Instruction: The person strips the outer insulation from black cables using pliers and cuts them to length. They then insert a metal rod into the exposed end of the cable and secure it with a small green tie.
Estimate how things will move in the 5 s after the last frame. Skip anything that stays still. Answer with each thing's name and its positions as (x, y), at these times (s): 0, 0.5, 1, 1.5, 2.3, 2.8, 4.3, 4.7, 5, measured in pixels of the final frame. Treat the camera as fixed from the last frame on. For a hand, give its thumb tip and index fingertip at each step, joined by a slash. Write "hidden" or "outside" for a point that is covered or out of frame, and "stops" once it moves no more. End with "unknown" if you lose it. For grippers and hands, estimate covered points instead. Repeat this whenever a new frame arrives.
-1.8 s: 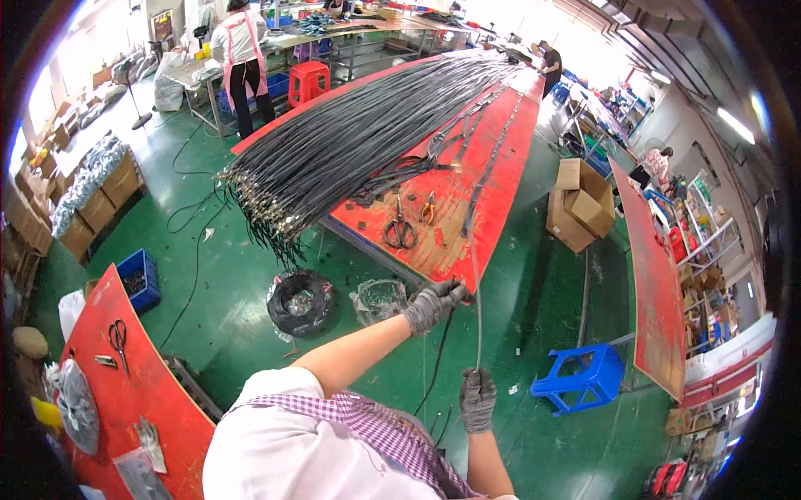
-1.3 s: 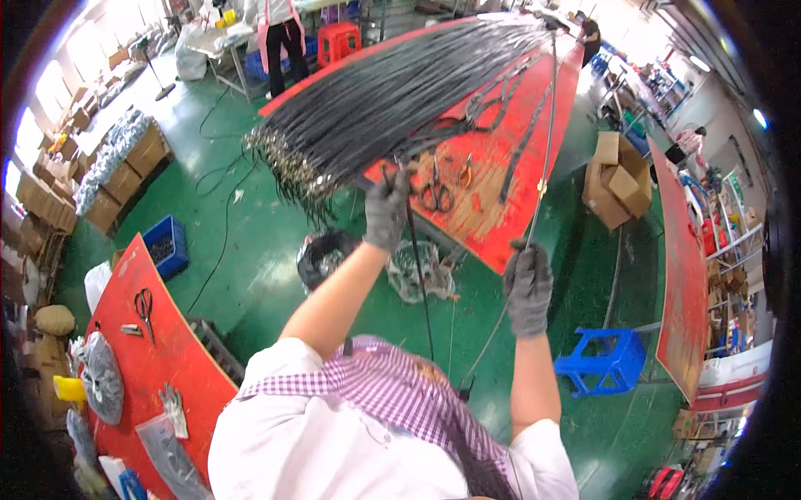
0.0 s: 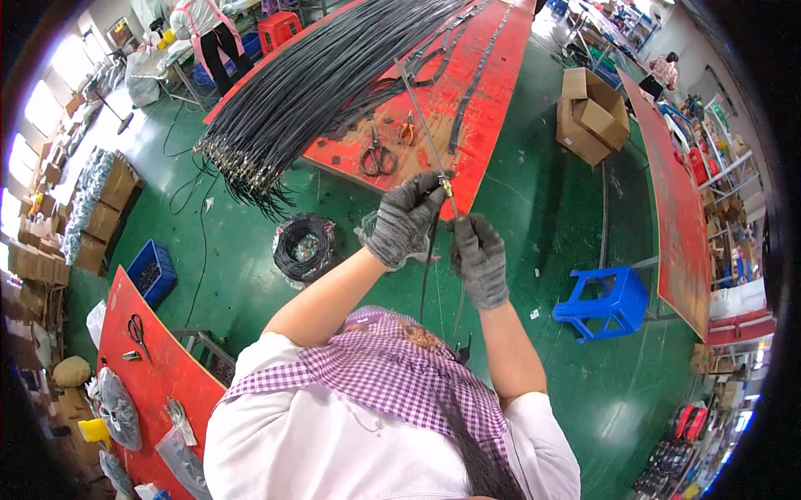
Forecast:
metal rod cable with brass fitting: (446, 187) (473, 197) (501, 214) (538, 196) (539, 184) (488, 214) (376, 167) (366, 177) (395, 189)
thin black cable: (428, 256) (442, 266) (461, 270) (467, 292) (482, 275) (464, 266) hidden hidden (369, 250)
left hand: (440, 191)/(442, 174) (459, 211)/(464, 197) (479, 226)/(481, 213) (504, 225)/(515, 208) (521, 213)/(529, 215) (478, 227)/(484, 221) (366, 179)/(371, 177) (365, 184)/(373, 190) (390, 198)/(399, 202)
right hand: (461, 226)/(453, 227) (472, 221)/(477, 209) (493, 232)/(492, 210) (526, 214)/(524, 195) (528, 202)/(522, 189) (483, 221)/(478, 217) (323, 180)/(318, 180) (261, 246)/(259, 262) (232, 412)/(209, 400)

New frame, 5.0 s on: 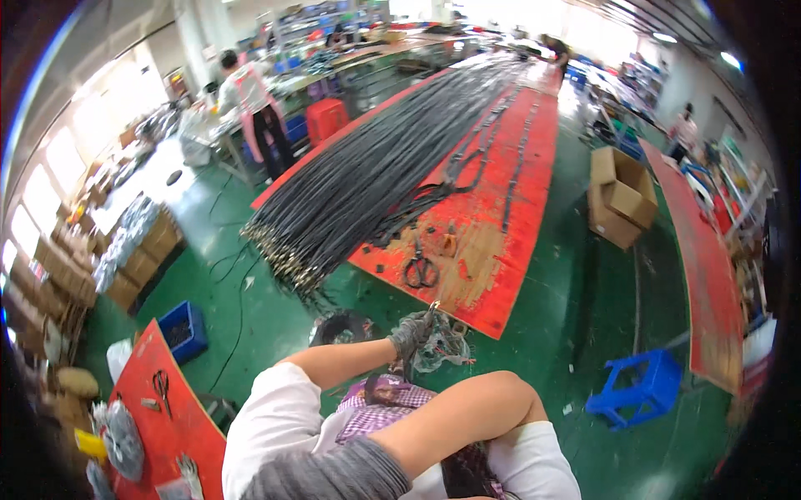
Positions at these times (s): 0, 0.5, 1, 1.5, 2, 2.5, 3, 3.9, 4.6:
metal rod cable with brass fitting: (434, 306) (505, 357) (494, 362) (479, 357) (479, 350) (487, 334) (497, 332) (488, 344) (426, 323)
left hand: (429, 315)/(438, 319) (484, 366)/(495, 366) (476, 378)/(486, 363) (461, 377)/(470, 365) (461, 372)/(471, 357) (473, 349)/(482, 342) (482, 350)/(487, 348) (472, 364)/(479, 355) (422, 331)/(426, 333)
right hand: outside/(264, 498) (500, 367)/(500, 364) (486, 368)/(482, 368) (470, 362)/(468, 361) (470, 354)/(464, 353) (479, 343)/(476, 337) (491, 341)/(487, 332) (482, 351)/(476, 348) (443, 332)/(443, 328)

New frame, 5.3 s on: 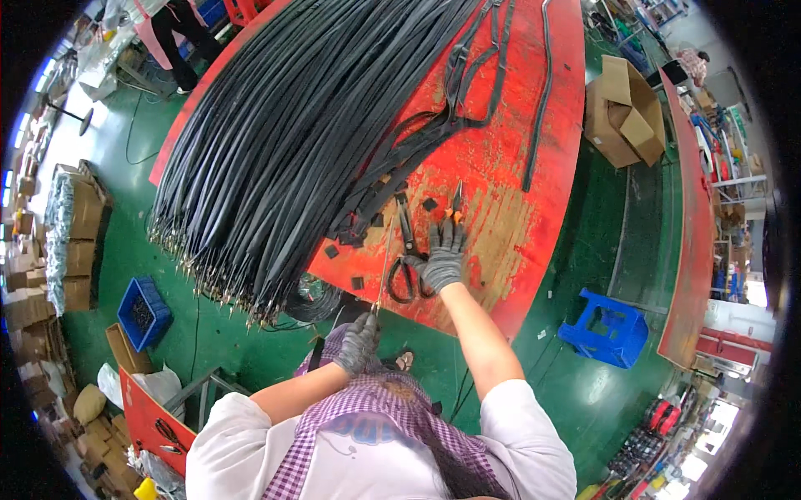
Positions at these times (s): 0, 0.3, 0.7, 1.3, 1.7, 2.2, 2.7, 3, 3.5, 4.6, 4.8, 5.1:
metal rod cable with brass fitting: (376, 309) (382, 297) (410, 313) (493, 418) (493, 435) (494, 430) (464, 395) (402, 317) (383, 253) (434, 301) (463, 323) (452, 314)
thin black cable: hidden hidden hidden hidden hidden hidden hidden (400, 385) hidden hidden (429, 380) (450, 370)
green tie loop: hidden hidden hidden hidden hidden hidden hidden hidden (453, 246) (491, 352) (454, 369) (469, 363)
large black scissors: (409, 260) (383, 228) (389, 234) stops
orange-handled pliers: (454, 210) (423, 184) (422, 196) stops
left hand: (375, 320)/(380, 324) (379, 312)/(383, 307) (398, 328)/(404, 321) (477, 424)/(486, 412) (479, 441)/(487, 427) (478, 438)/(486, 421) (448, 403)/(454, 391) (400, 328)/(405, 336) (381, 262)/(385, 272) (431, 310)/(438, 314) (463, 329)/(464, 336) (452, 320)/(459, 327)
right hand: (408, 260)/(436, 223) (387, 225)/(408, 196) (412, 304)/(412, 294) (487, 429)/(479, 419) (489, 446)/(481, 437) (488, 443)/(483, 437) (460, 415)/(456, 397) (453, 330)/(446, 329) (460, 231)/(465, 238) (507, 371)/(499, 361) (465, 392)/(462, 382) (478, 399)/(472, 396)

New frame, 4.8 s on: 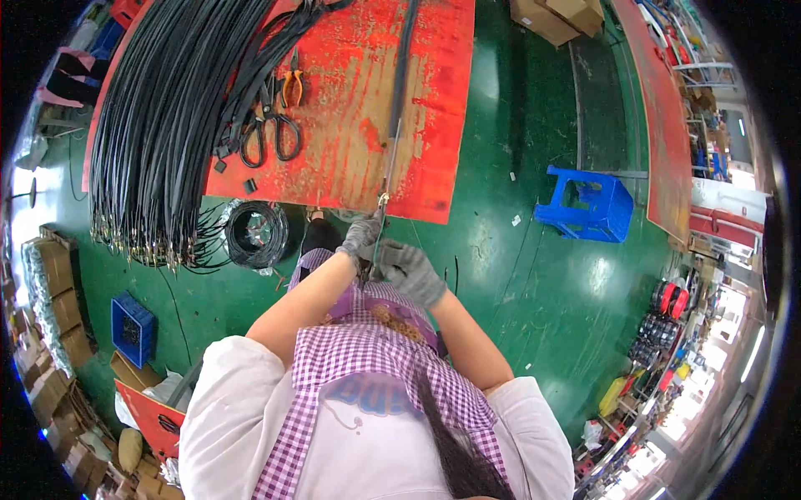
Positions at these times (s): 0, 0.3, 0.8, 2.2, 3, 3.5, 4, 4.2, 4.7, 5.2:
metal rod cable with brass fitting: (383, 200) (358, 187) (388, 209) (316, 234) (382, 224) (400, 261) (412, 280) (418, 291) (419, 287) (412, 298)
thin black cable: (362, 275) (378, 255) hidden hidden (420, 286) (432, 328) (436, 347) (437, 355) (468, 338) (461, 291)
green tie loop: (377, 250) (388, 236) hidden (371, 186) (372, 222) (381, 244) (392, 260) (397, 264) (402, 258) (399, 252)
flat black sleeve: (403, 65) (403, 65) (403, 65) (403, 65) (403, 65) (403, 65) (403, 65) (403, 65) (403, 65) (415, 95)
left hand: (384, 206)/(390, 216) (361, 195)/(370, 200) (381, 218)/(385, 212) (307, 247)/(307, 254) (364, 241)/(369, 237) (384, 267)/(385, 262) (393, 290)/(396, 282) (395, 297)/(401, 283) (375, 305)/(383, 296) (417, 97)/(422, 111)
right hand: (385, 269)/(379, 257) (400, 273)/(397, 273) (396, 230)/(398, 214) (368, 180)/(372, 168) (375, 238)/(372, 224) (399, 273)/(394, 255) (408, 291)/(404, 272) (401, 304)/(398, 287) (412, 296)/(409, 283) (401, 317)/(399, 315)

